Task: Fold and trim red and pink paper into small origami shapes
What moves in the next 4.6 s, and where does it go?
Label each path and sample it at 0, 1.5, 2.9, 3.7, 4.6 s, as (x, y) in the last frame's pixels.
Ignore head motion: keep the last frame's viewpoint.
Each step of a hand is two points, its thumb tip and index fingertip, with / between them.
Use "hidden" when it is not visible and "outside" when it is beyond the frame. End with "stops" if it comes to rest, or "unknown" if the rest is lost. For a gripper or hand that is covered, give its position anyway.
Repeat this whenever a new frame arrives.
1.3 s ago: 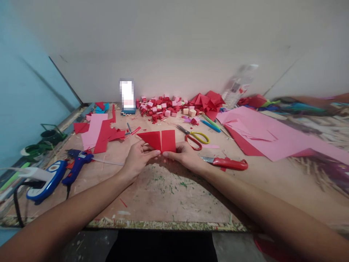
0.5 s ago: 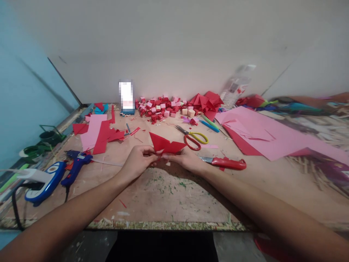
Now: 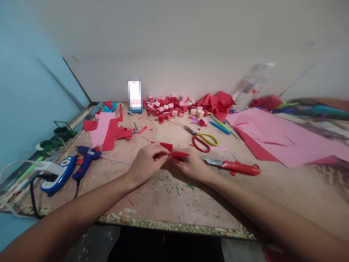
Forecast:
red folded paper triangle: (176, 154) (167, 152) (165, 152) (169, 150) (173, 148)
left hand: (168, 153)/(169, 153) (163, 145)/(163, 146) (166, 143)/(163, 144) (173, 165)/(172, 151) (166, 151)/(168, 150)
right hand: (169, 158)/(165, 161) (169, 148)/(165, 146) (169, 153)/(169, 152) (170, 151)/(167, 150) (178, 143)/(168, 146)

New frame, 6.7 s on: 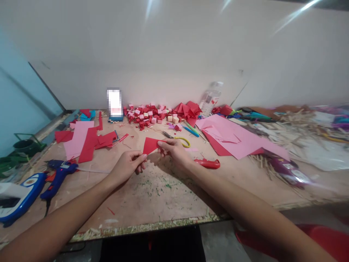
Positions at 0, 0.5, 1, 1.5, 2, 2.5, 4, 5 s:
red folded paper triangle: (151, 146) (198, 105) (193, 108) hidden hidden hidden hidden hidden
pink folded paper triangle: hidden hidden hidden (214, 129) (223, 127) (223, 129) (199, 136) (159, 161)
left hand: (149, 154)/(147, 162) (154, 166)/(156, 163) (155, 175)/(157, 174) (154, 176)/(150, 178) (154, 176)/(148, 180) (153, 178)/(147, 181) (153, 166)/(156, 158) (149, 166)/(152, 168)
right hand: (156, 142)/(158, 148) (199, 112)/(200, 108) (202, 110)/(203, 106) (214, 136)/(216, 124) (232, 128)/(229, 128) (228, 131)/(228, 132) (194, 133)/(190, 134) (197, 129)/(198, 130)

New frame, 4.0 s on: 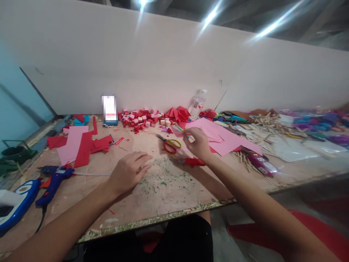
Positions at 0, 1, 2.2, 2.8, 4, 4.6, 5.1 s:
pink folded paper triangle: (189, 137) (154, 160) (141, 146) (143, 150) (146, 153) (145, 160) (141, 155)
light green pen: (180, 129) (182, 129) (201, 130) stops
left hand: (149, 165)/(151, 158) (145, 166)/(149, 167) (139, 156)/(143, 154) (144, 153)/(144, 150) (142, 150)/(140, 157) (143, 155)/(140, 163) unknown
right hand: (184, 135)/(181, 135) (187, 131)/(188, 133) (147, 151)/(139, 155) (139, 166)/(135, 158) (145, 151)/(146, 157) (142, 158)/(143, 163) (142, 156)/(151, 165)

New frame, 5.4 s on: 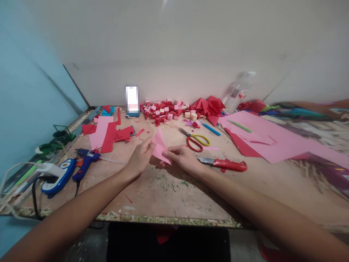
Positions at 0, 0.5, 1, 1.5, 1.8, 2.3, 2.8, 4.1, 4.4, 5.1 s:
pink folded paper triangle: (160, 148) (158, 145) (162, 153) (166, 163) (167, 166) (164, 154) (162, 145) (166, 146) (167, 143) (166, 147)
left hand: (156, 142)/(152, 151) (153, 140)/(150, 148) (160, 145)/(156, 153) (166, 154)/(161, 162) (166, 157)/(162, 164) (163, 147)/(159, 154) (164, 148)/(159, 154) (166, 163)/(167, 147) (164, 155)/(165, 149) (163, 149)/(156, 139)
right hand: (161, 152)/(163, 161) (161, 154)/(164, 163) (162, 153)/(168, 163) (166, 149)/(172, 160) (169, 147)/(179, 158) (166, 147)/(168, 154) (166, 147)/(162, 139) unknown

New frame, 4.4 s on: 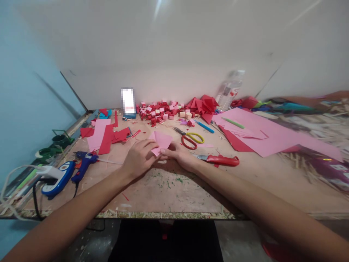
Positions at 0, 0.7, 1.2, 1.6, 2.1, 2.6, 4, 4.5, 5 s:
pink folded paper triangle: (161, 141) (160, 146) (161, 147) (161, 148) (160, 148) (160, 148) (160, 151) (159, 153) (159, 155)
left hand: (159, 153)/(160, 148) (157, 147)/(151, 138) (158, 147)/(156, 150) (159, 147)/(157, 151) (157, 145)/(156, 149) (157, 145)/(155, 151) (157, 147)/(157, 154) (157, 148)/(153, 155) (157, 148)/(153, 156)
right hand: (160, 150)/(160, 148) (159, 148)/(157, 146) (158, 149)/(157, 149) (158, 150)/(162, 156) (158, 149)/(160, 155) (159, 148)/(157, 150) (156, 153)/(157, 157) (157, 150)/(157, 155) (159, 146)/(162, 155)

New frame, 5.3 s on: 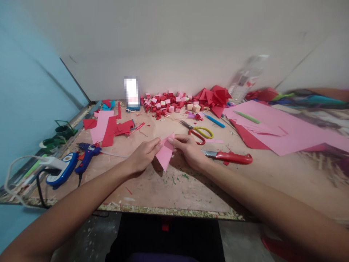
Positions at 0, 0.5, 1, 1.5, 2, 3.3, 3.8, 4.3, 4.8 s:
pink folded paper triangle: (166, 152) (166, 153) (166, 152) (165, 152) (163, 146) (154, 133) stops
left hand: (163, 143)/(159, 153) (163, 145)/(157, 153) (164, 146)/(157, 154) (164, 144)/(155, 152) (162, 139)/(158, 148) (148, 128)/(146, 139) (147, 127)/(145, 138) stops
right hand: (167, 139)/(169, 148) (170, 136)/(177, 147) (173, 135)/(175, 142) (182, 127)/(178, 130) (164, 141)/(168, 155) (160, 150)/(161, 157) (161, 148)/(162, 155) (162, 148)/(165, 155) (164, 146)/(165, 151)

